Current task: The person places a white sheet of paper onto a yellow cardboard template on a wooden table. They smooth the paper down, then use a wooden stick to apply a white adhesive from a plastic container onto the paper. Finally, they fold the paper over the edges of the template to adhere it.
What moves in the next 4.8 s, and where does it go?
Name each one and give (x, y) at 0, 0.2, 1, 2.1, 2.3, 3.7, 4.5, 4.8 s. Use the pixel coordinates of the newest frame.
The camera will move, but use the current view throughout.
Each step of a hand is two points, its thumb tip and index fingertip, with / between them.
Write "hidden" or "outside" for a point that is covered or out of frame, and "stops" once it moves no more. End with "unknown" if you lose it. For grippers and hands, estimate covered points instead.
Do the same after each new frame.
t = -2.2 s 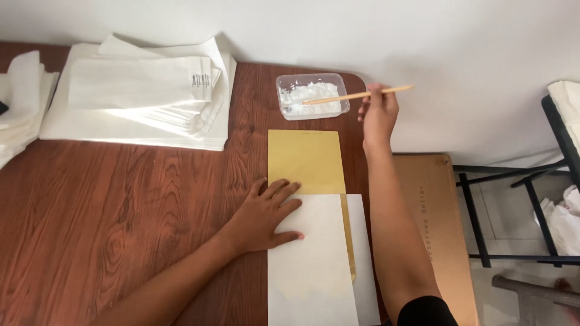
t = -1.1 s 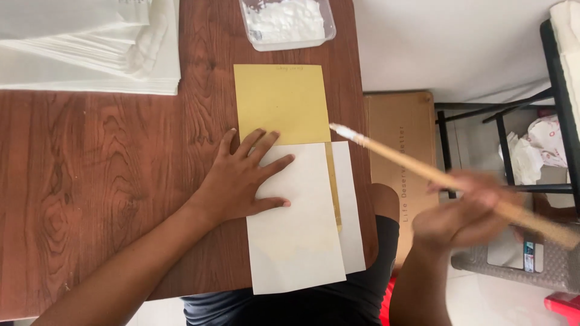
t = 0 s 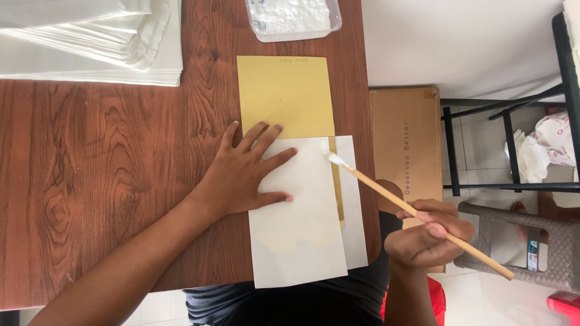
wooden glue stick: (413, 212) (409, 201) (410, 205) (411, 210) (425, 230) (416, 172) (428, 198) (445, 222)
left hand: (293, 198)/(292, 151) (289, 204)/(293, 153) (290, 226)/(294, 150) (296, 216)/(295, 150) (296, 216)/(295, 150) (296, 216)/(296, 150) (298, 198)/(296, 152) (303, 200)/(298, 154)
right hand: (440, 223)/(430, 210) (437, 218)/(421, 205) (433, 219)/(423, 207) (431, 218)/(419, 211) (451, 233)/(433, 226) (433, 178)/(418, 171) (439, 197)/(423, 194) (465, 224)/(441, 210)

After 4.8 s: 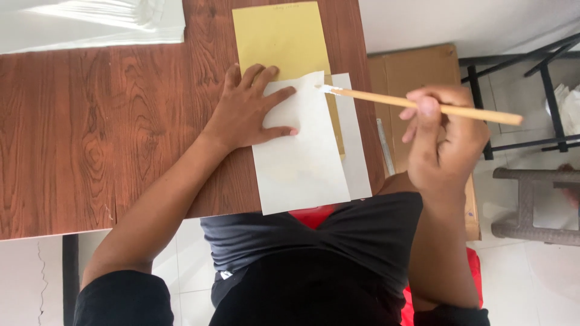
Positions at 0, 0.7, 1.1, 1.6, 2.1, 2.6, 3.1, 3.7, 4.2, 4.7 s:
wooden glue stick: (417, 104) (401, 102) (418, 120) (411, 131) (407, 122) (400, 72) (365, 38) (403, 115) (413, 119) (423, 106)
left hand: (297, 131)/(289, 89) (307, 139)/(300, 85) (311, 156)/(302, 81) (312, 158)/(302, 79) (312, 157)/(301, 79) (313, 165)/(301, 77) (313, 165)/(301, 78) (314, 164)/(300, 77) (313, 165)/(299, 77) (312, 166)/(306, 95)
right hand: (432, 96)/(415, 96) (422, 102)/(407, 104) (425, 119)/(414, 119) (425, 134)/(414, 132) (425, 124)/(414, 126) (432, 27)/(410, 66) (366, 11)/(363, 35) (425, 102)/(417, 106) (432, 107)/(417, 114) (478, 103)/(457, 107)

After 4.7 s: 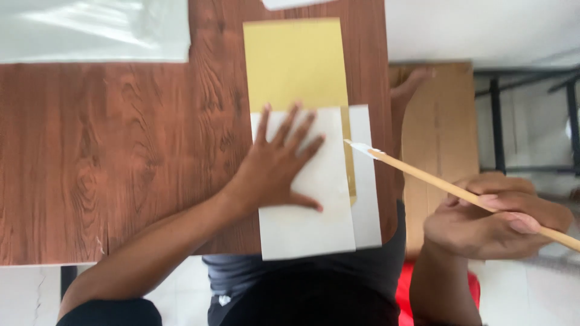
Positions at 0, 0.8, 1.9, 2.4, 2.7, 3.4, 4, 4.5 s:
wooden glue stick: (462, 194) outside (460, 134) (433, 270) (436, 276) (436, 285) (437, 273) (435, 276)
left hand: (323, 215)/(323, 137) (316, 216)/(312, 172) (311, 218)/(319, 158) (314, 215)/(317, 159) (316, 215)/(319, 159) (336, 219)/(318, 172) (334, 218)/(318, 171) (333, 228)/(318, 170)
right hand: (534, 218)/(502, 201) outside (554, 161)/(517, 153) (490, 319)/(458, 291) outside/(482, 303) outside/(469, 308) outside/(481, 304) outside/(471, 299)

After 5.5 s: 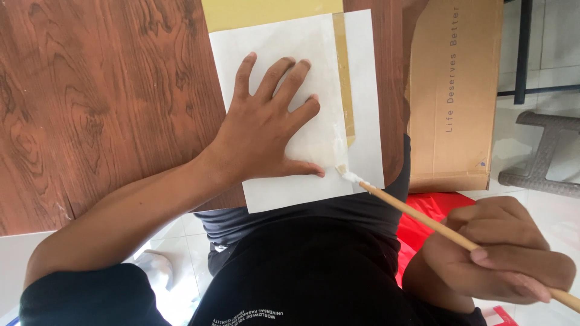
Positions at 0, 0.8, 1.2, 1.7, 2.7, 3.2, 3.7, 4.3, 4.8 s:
wooden glue stick: (453, 236) (468, 87) (458, 150) (507, 239) outside outside hidden hidden hidden
white paper sheet: (302, 110) (302, 110) (302, 110) (302, 110) (302, 110) (302, 110) (302, 110) (302, 110) (296, 121)
left hand: (327, 175)/(303, 107) (325, 176)/(304, 107) (324, 174)/(302, 105) (323, 178)/(302, 105) (320, 124)/(325, 86) (313, 126)/(315, 88) (298, 131)/(303, 81) (307, 129)/(313, 69) (307, 127)/(312, 67)
right hand: (541, 286)/(494, 251) (485, 65)/(441, 91) (546, 134)/(498, 139) (576, 267)/(519, 237) outside outside (421, 145)/(412, 142) (391, 177)/(393, 154) (368, 174)/(366, 152)

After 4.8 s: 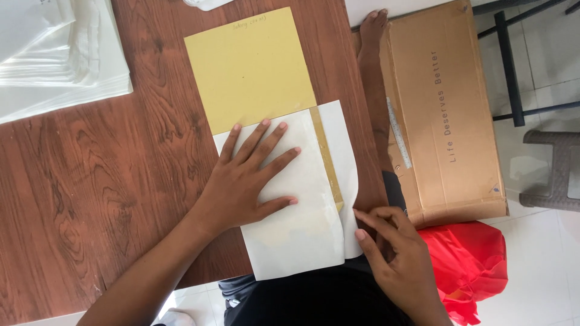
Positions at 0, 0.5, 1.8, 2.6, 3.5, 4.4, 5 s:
right hand: (359, 234)/(356, 211) (348, 180)/(349, 158) (317, 155)/(320, 166) (314, 153)/(318, 162) (319, 148)/(311, 139) (348, 218)/(345, 184) (346, 245)/(336, 230)

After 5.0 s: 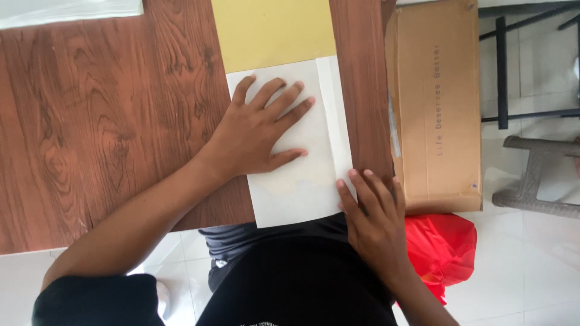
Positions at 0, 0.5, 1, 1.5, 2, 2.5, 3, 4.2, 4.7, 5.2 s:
white paper sheet: (293, 142) (292, 143) (292, 142) (291, 145) (292, 151) (293, 145) (291, 137) (298, 131) (301, 133) (292, 141)
left hand: (308, 153)/(309, 104) (305, 155)/(306, 103) (305, 154)/(308, 103) (305, 154)/(307, 104) (302, 153)/(304, 106) (301, 156)/(306, 92) (301, 152)/(301, 73) (306, 149)/(309, 77) (316, 226)/(326, 155) (290, 209)/(299, 174)
right hand: (346, 202)/(340, 185) (339, 204)/(333, 184) (333, 243)/(332, 195) (344, 268)/(338, 217) (344, 182)/(337, 149) (314, 138)/(314, 92) (317, 162)/(314, 104) (349, 245)/(346, 206) (358, 205)/(369, 191) (347, 204)/(350, 189)

